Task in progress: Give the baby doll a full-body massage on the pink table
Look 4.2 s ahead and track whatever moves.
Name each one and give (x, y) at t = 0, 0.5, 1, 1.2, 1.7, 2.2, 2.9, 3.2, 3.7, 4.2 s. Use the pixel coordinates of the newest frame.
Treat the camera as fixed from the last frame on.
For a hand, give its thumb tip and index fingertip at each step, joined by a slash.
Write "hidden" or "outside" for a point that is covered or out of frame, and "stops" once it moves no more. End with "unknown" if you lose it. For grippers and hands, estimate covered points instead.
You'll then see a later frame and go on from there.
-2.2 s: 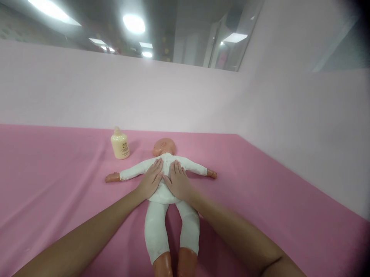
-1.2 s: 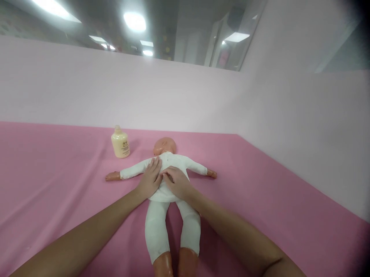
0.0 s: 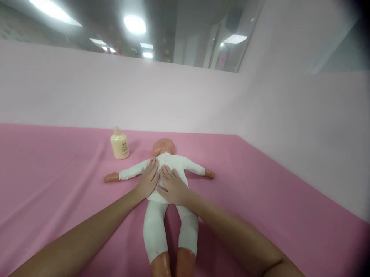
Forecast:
left hand: (159, 171)/(159, 159) (161, 177)/(170, 169) (161, 173)/(167, 163) (159, 170)/(162, 160) (157, 167)/(159, 158) (165, 180)/(173, 172) (167, 180)/(176, 181) (164, 178)/(170, 183) (158, 168)/(163, 160) (154, 166)/(153, 157)
right hand: (156, 186)/(159, 169) (165, 170)/(166, 158) (162, 179)/(168, 165) (156, 187)/(159, 170) (160, 184)/(154, 190) (172, 165)/(169, 173) (166, 169)/(169, 158) (166, 172)/(172, 162) (158, 185)/(155, 171) (164, 176)/(171, 190)

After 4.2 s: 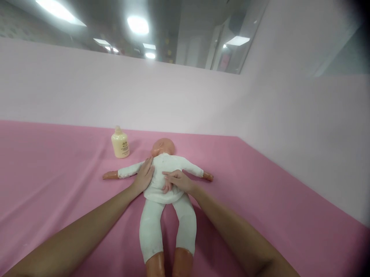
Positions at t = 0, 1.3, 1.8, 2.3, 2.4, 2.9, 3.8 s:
left hand: (153, 165)/(153, 156) (158, 167)/(158, 158) (157, 167)/(156, 158) (152, 167)/(148, 160) (149, 167)/(146, 160) (143, 166)/(135, 159) (146, 167)/(147, 172)
right hand: (163, 176)/(170, 190) (168, 168)/(166, 157) (168, 169)/(167, 158) (175, 167)/(178, 159) (178, 166)/(181, 159) (181, 167)/(183, 160) (182, 170)/(181, 173)

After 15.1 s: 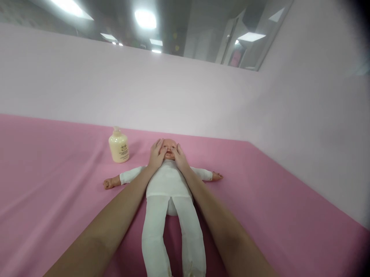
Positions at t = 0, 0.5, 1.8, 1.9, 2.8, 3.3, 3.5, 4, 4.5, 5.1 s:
left hand: (165, 146)/(163, 139) (166, 147)/(170, 142) (165, 147)/(168, 141) (165, 147)/(166, 140) (165, 147)/(167, 140) (166, 146)/(162, 139) (165, 146)/(164, 139) (166, 147)/(170, 141) (166, 147)/(164, 138) (165, 146)/(165, 138)

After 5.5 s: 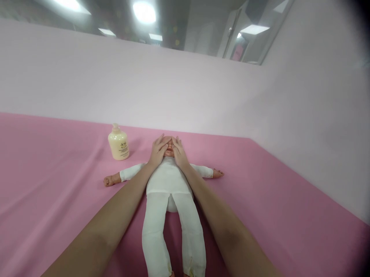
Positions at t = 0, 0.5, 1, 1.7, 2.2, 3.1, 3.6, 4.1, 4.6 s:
left hand: (166, 144)/(170, 139) (166, 144)/(165, 136) (167, 142)/(165, 139) (166, 144)/(170, 137) (165, 144)/(163, 134) (166, 145)/(170, 142) (166, 145)/(168, 144) stops
right hand: (173, 144)/(171, 136) (172, 144)/(177, 137) (172, 144)/(178, 140) (172, 145)/(169, 135) (172, 144)/(175, 136) (173, 145)/(169, 138) (173, 145)/(172, 146) (173, 145)/(171, 145) (174, 145)/(172, 144)

